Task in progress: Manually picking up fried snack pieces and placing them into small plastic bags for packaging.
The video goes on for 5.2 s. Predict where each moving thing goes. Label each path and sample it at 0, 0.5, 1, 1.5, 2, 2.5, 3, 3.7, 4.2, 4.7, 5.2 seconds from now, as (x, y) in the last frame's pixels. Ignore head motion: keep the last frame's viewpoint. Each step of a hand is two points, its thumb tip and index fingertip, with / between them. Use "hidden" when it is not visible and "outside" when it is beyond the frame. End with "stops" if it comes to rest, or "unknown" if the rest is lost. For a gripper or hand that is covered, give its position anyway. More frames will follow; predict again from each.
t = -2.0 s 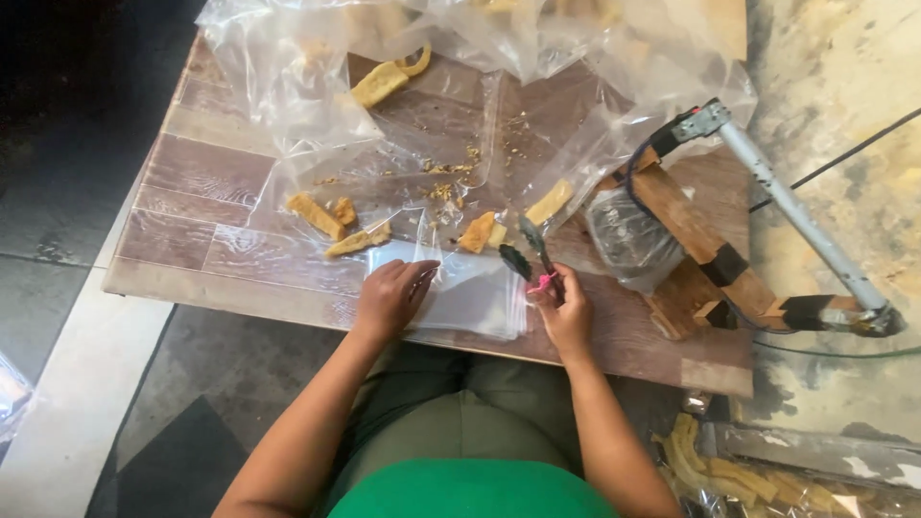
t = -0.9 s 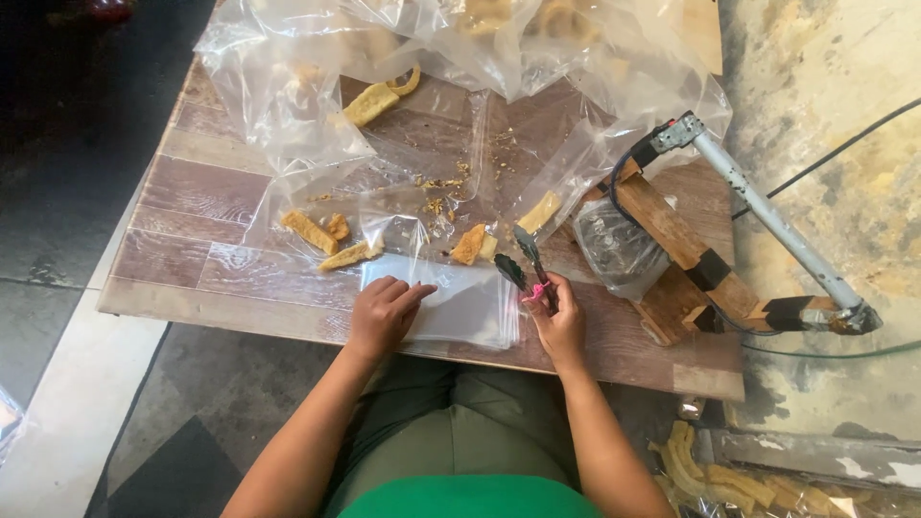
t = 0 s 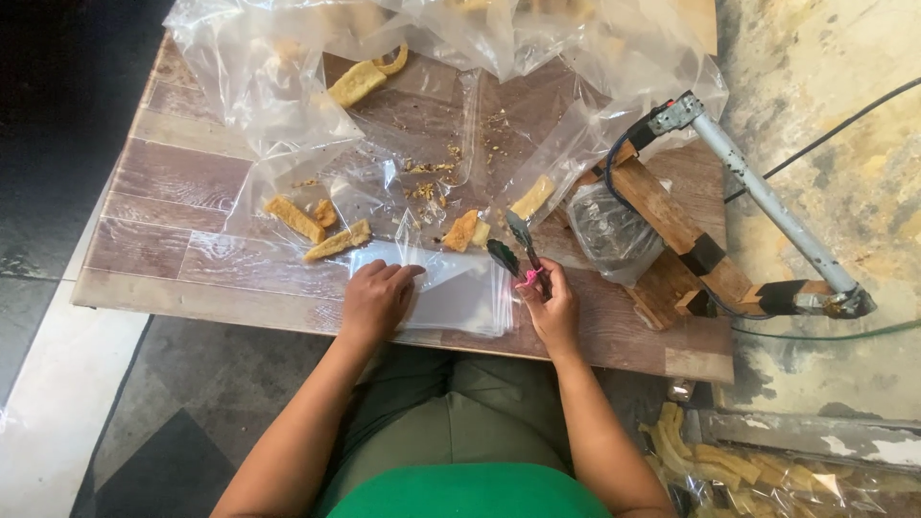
metal tongs with pink band: (524, 262) (526, 274) (505, 256) (419, 134) (347, 71) (418, 96) (417, 115) (529, 231) (494, 282) (396, 190) (497, 247)
small clear plastic bag: (396, 237) (400, 237) (401, 238) (401, 238) (398, 234) (400, 235) (409, 241) (393, 198) (423, 241) (385, 254) (393, 254)
wide yellow fried snack strip: hidden hidden hidden hidden hidden (358, 75) (387, 146) (469, 196) (437, 253) (392, 261) (399, 261)
yellow fried snack strip: hidden hidden hidden hidden hidden (328, 72) (348, 157) (348, 157) (348, 157) (348, 157) (413, 204)
left hand: (412, 279)/(420, 276) (412, 278)/(420, 273) (418, 281)/(417, 279) (421, 280)/(423, 275) (420, 281)/(423, 275) (417, 280)/(422, 273) (421, 283)/(425, 276) (416, 217)/(422, 193) (423, 239)/(436, 218) (373, 241)/(375, 213) (380, 237)/(387, 217)
right hand: (515, 287)/(536, 265) (514, 297)/(540, 267) (500, 274)/(524, 246) (422, 152)/(439, 117) (353, 81)/(374, 82) (423, 114)/(435, 97) (416, 127)/(436, 125) (540, 247)/(544, 228) (499, 303)/(512, 274) (400, 200)/(408, 175) (499, 266)/(501, 248)

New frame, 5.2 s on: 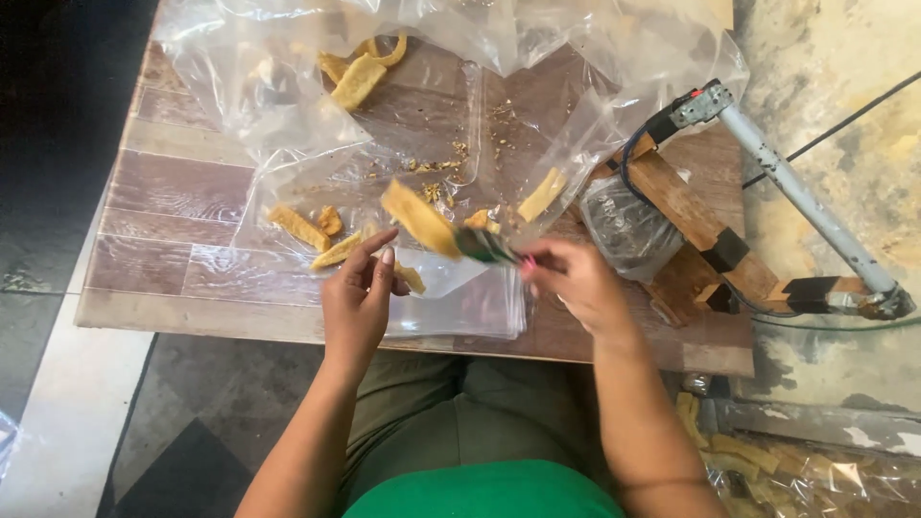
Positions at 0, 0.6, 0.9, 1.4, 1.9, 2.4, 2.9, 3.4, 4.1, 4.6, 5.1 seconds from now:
metal tongs with pink band: (511, 256) (530, 311) (522, 308) (519, 318) (491, 243) (383, 246) (378, 244) (537, 216) (553, 268) (587, 256) (590, 310)
small clear plastic bag: (403, 270) (442, 244) (468, 263) (418, 288) (347, 309) (320, 327) (341, 325) (354, 316) (415, 275) (419, 261) (498, 292)
wide yellow fried snack strip: (409, 278) (428, 248) (440, 241) (400, 279) (360, 318) (335, 338) (355, 337) (356, 337) (388, 317) (410, 304) (478, 339)
yellow fried snack strip: (422, 219) (459, 269) (459, 262) (417, 287) (324, 295) (299, 315) (325, 312) (354, 310) hidden hidden hidden
golden fried snack strip: (298, 227) (298, 227) (298, 227) (298, 227) (298, 227) (298, 227) (298, 229) (441, 180) (432, 262) (424, 240) (508, 271)
tapered fried snack strip: (337, 252) (337, 252) (337, 252) (337, 252) (337, 252) (365, 237) (396, 229) (426, 221) stops
left hand: (389, 254)/(394, 232) (484, 310)/(503, 287) (513, 352)/(519, 318) (420, 289)/(422, 257) (300, 283)/(331, 263) (235, 300)/(297, 270) (275, 281)/(323, 265) (314, 282)/(333, 263) (440, 302)/(402, 249) (421, 269)/(393, 241) (509, 304)/(479, 262)
right hand: (514, 276)/(514, 256) (538, 331)/(543, 311) (534, 327)/(539, 306) (527, 346)/(536, 302) (491, 267)/(510, 233) (388, 260)/(400, 234) (382, 252)/(390, 224) (534, 246)/(550, 216) (559, 289)/(572, 254) (581, 294)/(608, 254) (578, 324)/(615, 270)

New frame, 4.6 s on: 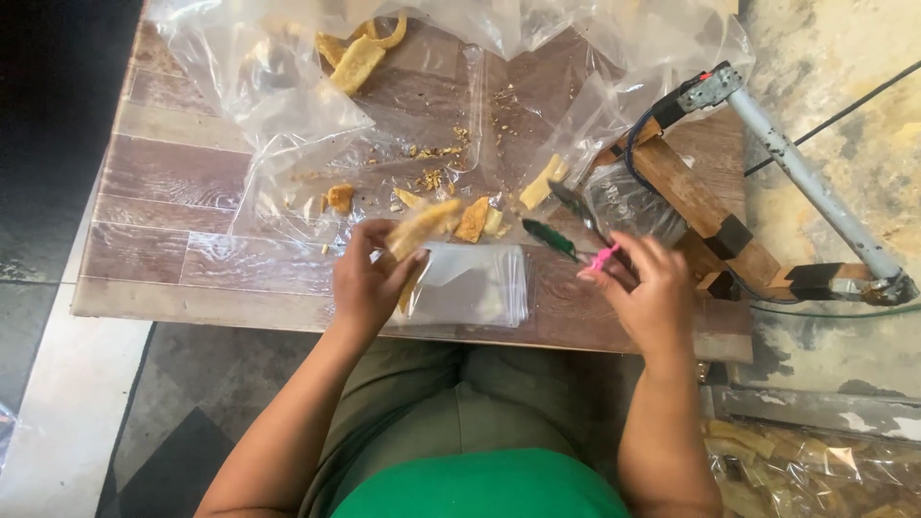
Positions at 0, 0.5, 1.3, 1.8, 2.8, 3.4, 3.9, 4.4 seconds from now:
metal tongs with pink band: (587, 242) (584, 294) (603, 303) stops
small clear plastic bag: (417, 248) (498, 278) (560, 298) (572, 291) (655, 281) (715, 239) (714, 236) (584, 256)
wide yellow fried snack strip: (409, 291) (478, 325) (545, 327) (559, 317) (636, 289) (697, 268) (693, 268) (571, 267)
yellow fried snack strip: hidden hidden (537, 307) hidden hidden (682, 247) (685, 239) hidden
golden fried snack strip: (423, 226) (511, 257) (583, 286) (590, 283) (683, 278) (781, 214) (785, 209) (611, 247)
left hand: (420, 255)/(391, 227) (509, 290)/(479, 248) (545, 333)/(538, 286) (575, 291)/(564, 266) (659, 263)/(668, 253) (750, 152)/(741, 162) (747, 153)/(739, 162) (564, 220)/(565, 226)
right hand: (581, 279)/(608, 240) (578, 309)/(615, 255) (623, 269)/(620, 271) (619, 271)/(609, 269) (706, 288)/(710, 263) (815, 233)/(805, 229) (814, 233)/(803, 228) (649, 228)/(628, 241)

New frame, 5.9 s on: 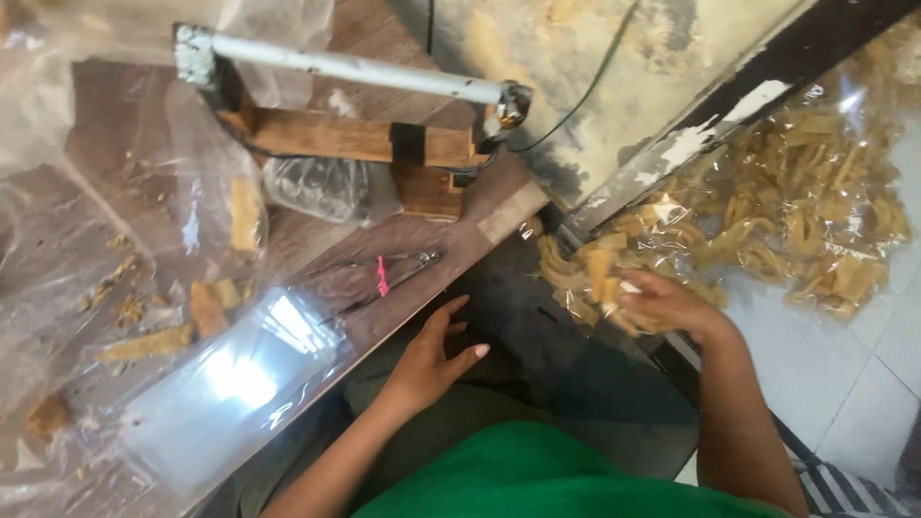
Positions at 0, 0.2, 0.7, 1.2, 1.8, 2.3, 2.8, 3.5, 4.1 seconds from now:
metal tongs with pink band: (377, 276) (377, 276) (377, 276) (377, 276) (377, 276) (377, 276) (377, 276) (285, 303) outside
small clear plastic bag: (616, 285) (676, 232) hidden hidden hidden hidden hidden hidden hidden
small clear plastic bag: (237, 381) (237, 381) (237, 381) (227, 384) (218, 399) (217, 397) (239, 385) (114, 445) (117, 420)
left hand: (484, 354)/(466, 302) (481, 343)/(460, 291) (318, 369)/(297, 336) (280, 398)/(278, 387) (257, 404)/(260, 396) (131, 442)/(189, 457) (302, 409)/(283, 397) (110, 460)/(96, 449) (135, 435)/(124, 421)
right hand: (621, 295)/(615, 267) (707, 240)/(760, 224) (358, 351)/(346, 339) (295, 371)/(293, 372) (277, 375)/(277, 374) (294, 309)/(299, 302) (286, 397)/(295, 375) (306, 321)/(291, 277) outside

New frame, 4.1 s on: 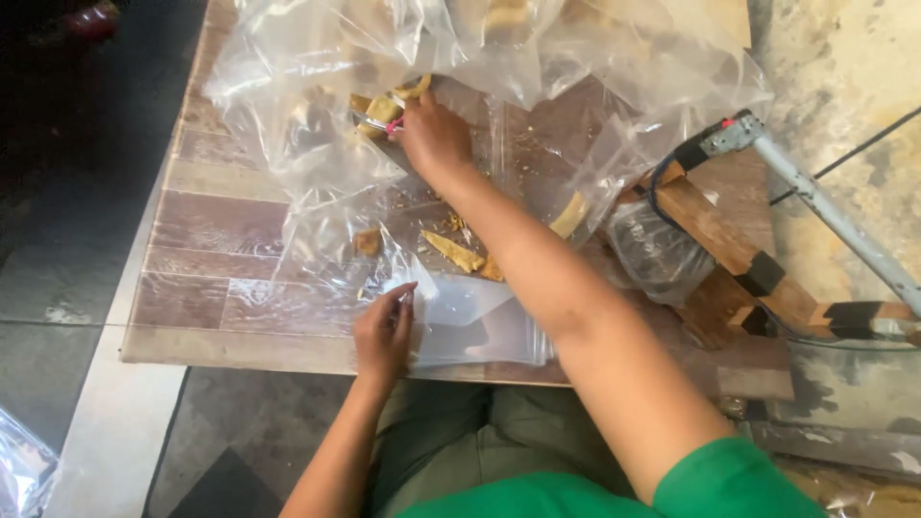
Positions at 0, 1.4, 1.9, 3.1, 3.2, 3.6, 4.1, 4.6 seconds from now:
metal tongs with pink band: (386, 125) (561, 341) (555, 286) (520, 235) (537, 225) (572, 215) (534, 297) (517, 316)
small clear plastic bag: (407, 281) (427, 271) (414, 269) (371, 263) (340, 251) (440, 241) (418, 253) (417, 253)
broad yellow fried snack slab: (383, 111) (469, 228) (469, 228) (473, 210) (493, 197) (517, 152) (482, 257) (456, 267)
curled fried snack strip: (419, 86) (407, 125) stops
golden fried snack strip: (361, 105) (436, 171) stops
short yellow fried snack slab: hidden (478, 328) (435, 284) (379, 258) (348, 245) (447, 236) (406, 249) (388, 252)
left hand: (406, 299)/(412, 285) (440, 291)/(449, 274) (410, 281)/(420, 259) (326, 276)/(335, 250) (305, 269)/(311, 242) (403, 233)/(417, 211) (455, 248)/(468, 214) (490, 283)/(505, 258)
right hand: (397, 134)/(412, 116) (588, 343)/(575, 321) (574, 301)/(572, 267) (530, 255)/(538, 244) (548, 246)/(556, 237) (582, 252)/(587, 234) (553, 318)/(555, 297) (535, 335)/(530, 324)

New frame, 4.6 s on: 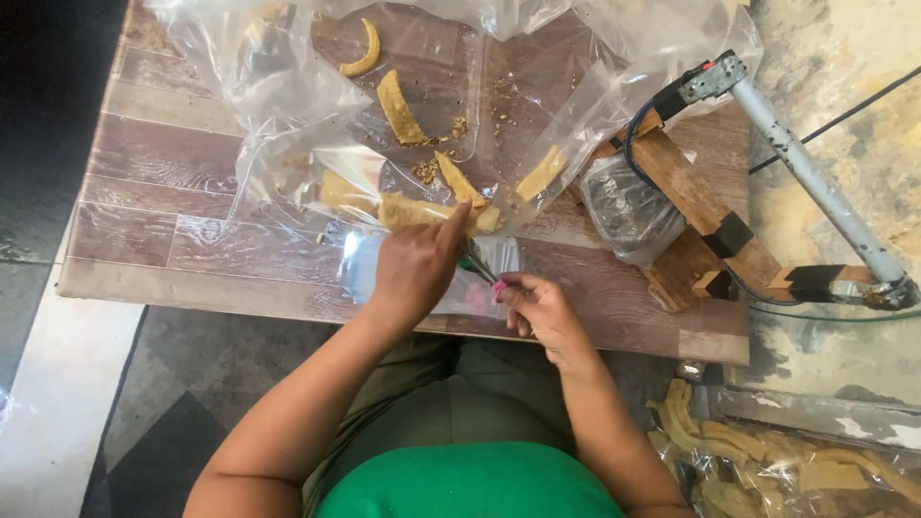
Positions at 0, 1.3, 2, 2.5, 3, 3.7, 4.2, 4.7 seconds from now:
metal tongs with pink band: (484, 270) (472, 281) (539, 200) (572, 215) (574, 255) (494, 237) (509, 202) (499, 256)
small clear plastic bag: (374, 194) (380, 223) (387, 230) (382, 267) (393, 268) (362, 241) (379, 257) (408, 268)
tapered fried snack strip: (458, 180) (458, 180) (478, 138) (471, 205) (469, 269) (362, 215) (386, 225) (419, 268)
orange fried snack chunk: (460, 215) (460, 215) (460, 215) (460, 215) (460, 215) (460, 215) (460, 175) (462, 220)
broad yellow fried snack slab: (417, 213) (394, 225) (383, 273) (359, 295) (380, 287) (374, 271) (389, 290) (400, 281)
short yellow fried snack slab: (343, 191) hidden (385, 205) (390, 250) (400, 248) (321, 219) (355, 241) (390, 253)
left hand: (452, 231)/(468, 205) (381, 227)/(379, 202) (373, 228)/(391, 203) (396, 292)/(404, 222) (413, 275)/(410, 247) (358, 226)/(346, 203) (335, 211)/(375, 214) (418, 258)/(398, 234)
right hand: (500, 290)/(497, 280) (494, 308)/(493, 276) (556, 226)/(564, 207) (605, 231)/(609, 200) (601, 250)/(605, 236) (506, 254)/(512, 218) (525, 225)/(532, 205) (526, 275)/(521, 253)

